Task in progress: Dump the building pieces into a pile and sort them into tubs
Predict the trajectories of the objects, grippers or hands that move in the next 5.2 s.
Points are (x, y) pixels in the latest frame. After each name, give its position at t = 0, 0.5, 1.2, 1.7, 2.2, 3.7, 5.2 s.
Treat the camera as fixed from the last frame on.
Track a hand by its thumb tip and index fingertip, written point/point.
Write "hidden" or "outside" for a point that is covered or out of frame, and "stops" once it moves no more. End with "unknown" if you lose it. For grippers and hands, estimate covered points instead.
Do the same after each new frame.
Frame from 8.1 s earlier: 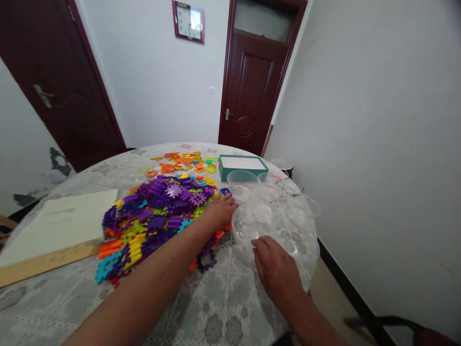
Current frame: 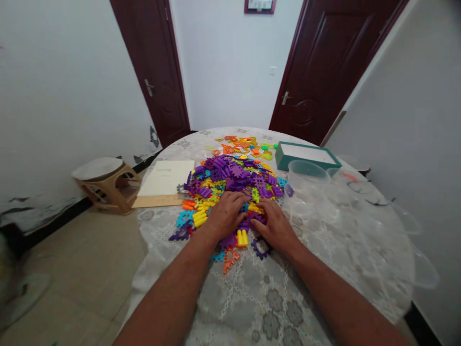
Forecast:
pile of colourful building pieces: (228, 192) (230, 193) (243, 196) (241, 196) (240, 190) (222, 194) (233, 185)
turquoise square window piece: hidden hidden hidden hidden hidden (229, 219) (237, 199)
left hand: (244, 214)/(251, 201) (248, 211)/(264, 203) (227, 214)/(234, 204) (211, 266)/(205, 220) (235, 239)/(227, 206) (229, 238)/(232, 204) (233, 207)/(232, 184)
right hand: (254, 219)/(254, 207) (275, 203)/(270, 197) (274, 212)/(263, 203) (238, 265)/(231, 231) (249, 226)/(241, 212) (256, 191)/(249, 183) (245, 208)/(244, 195)

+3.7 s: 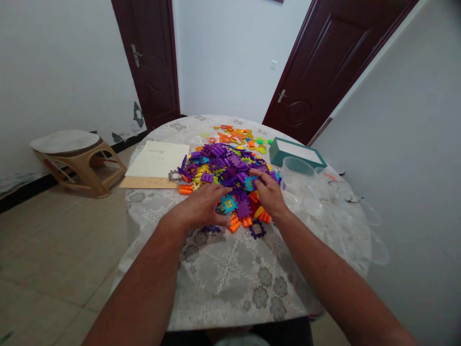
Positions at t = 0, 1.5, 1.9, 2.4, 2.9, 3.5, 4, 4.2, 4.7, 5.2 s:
pile of colourful building pieces: (226, 179) (235, 171) stops
grey square window piece: hidden hidden hidden (231, 186) (230, 188) (231, 191) (228, 187) (230, 186) (231, 186) (217, 176)
turquoise square window piece: (228, 205) (236, 186) (240, 199) (240, 199) (243, 211) (245, 212) (245, 213) (248, 205) (256, 190) (252, 203)
left hand: (227, 222)/(232, 190) (231, 194)/(232, 171) (226, 188)/(231, 177) (227, 187)/(234, 179) (231, 190)/(232, 189) (227, 186)/(226, 189) (226, 182)/(224, 185) (228, 184)/(225, 183) (229, 186)/(228, 182) (215, 175)/(213, 168)
right hand: (256, 180)/(249, 172) (243, 196)/(244, 183) (256, 197)/(254, 182) (263, 195)/(255, 189) (247, 214)/(242, 201) (250, 206)/(248, 201) (251, 208)/(250, 207) (255, 202)/(253, 200) (262, 195)/(259, 191) (263, 208)/(252, 203)

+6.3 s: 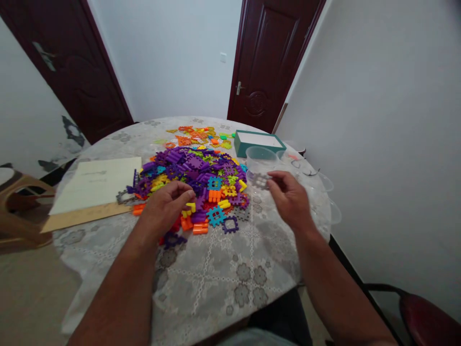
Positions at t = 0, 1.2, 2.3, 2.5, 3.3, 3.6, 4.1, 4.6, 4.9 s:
grey square window piece: (260, 181) hidden (304, 216) stops
grey toothed square piece: (243, 213) (244, 217) (304, 218) stops
purple toothed square piece: (242, 202) (242, 202) (242, 202) (242, 202) (242, 202) (237, 202) (239, 202) (221, 210) (214, 205)
left hand: (195, 193)/(193, 195) (167, 187)/(166, 186) (176, 189)/(173, 189) (178, 190)/(175, 191) (180, 191)/(181, 192) (181, 192)/(181, 193) (188, 196)/(189, 197) (221, 218)/(228, 207) (211, 207)/(215, 195)
right hand: (269, 184)/(267, 178) (249, 224)/(248, 223) (322, 207)/(318, 200) (280, 214)/(274, 208) (247, 215)/(242, 207) (238, 210)/(229, 195) (241, 209)/(234, 195) (226, 226)/(220, 206) (231, 225)/(226, 213)

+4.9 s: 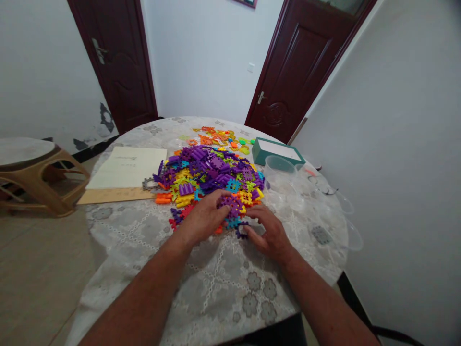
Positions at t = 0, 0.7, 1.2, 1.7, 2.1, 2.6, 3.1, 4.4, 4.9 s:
turquoise square window piece: (233, 222) (233, 222) (233, 222) (231, 224) (232, 222) (244, 213) (250, 214) hidden (246, 216)
dark purple square frame piece: (243, 231) (250, 218) (236, 207) (219, 194) (220, 192) (221, 193) (228, 200) (247, 222) (280, 149)
purple toothed square piece: (231, 206) (221, 201) (230, 204) (217, 195) (218, 193) (219, 194) (226, 201) (247, 222) (278, 150)
left hand: (231, 208)/(235, 197) (224, 201)/(225, 188) (240, 212)/(239, 199) (221, 201)/(222, 182) (221, 200)/(222, 181) (222, 202)/(222, 182) (231, 210)/(233, 190) (250, 224)/(248, 204) (236, 198)/(235, 199)
right hand: (247, 229)/(245, 216) (256, 226)/(257, 227) (247, 225)/(245, 220) (235, 234)/(230, 216) (238, 233)/(231, 223) (255, 211)/(250, 213) (260, 207)/(253, 211) (250, 226)/(246, 221) (278, 155)/(279, 153)

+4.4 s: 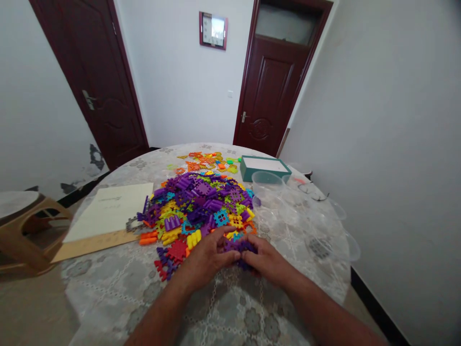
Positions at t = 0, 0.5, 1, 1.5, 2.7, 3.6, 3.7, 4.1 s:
turquoise square window piece: hidden (237, 244) (237, 244) (237, 244) (223, 224) (223, 221) (222, 219) (206, 233)
dark purple square frame piece: (241, 249) (263, 166) (262, 163) hidden hidden hidden hidden hidden
purple toothed square piece: (239, 250) (262, 167) (262, 165) hidden hidden hidden hidden hidden
left hand: (240, 254)/(238, 230) (221, 227)/(222, 228) (205, 220)/(206, 221) (196, 217)/(196, 215) (158, 211)/(159, 208) (160, 213)/(161, 210) (174, 217)/(174, 212) (207, 233)/(209, 228)
right hand: (241, 255)/(237, 250) (262, 173)/(262, 170) (260, 164)/(263, 161) (252, 166)/(251, 164) (226, 225)/(220, 210) (225, 218)/(227, 217) (223, 217)/(226, 215) (206, 232)/(205, 226)

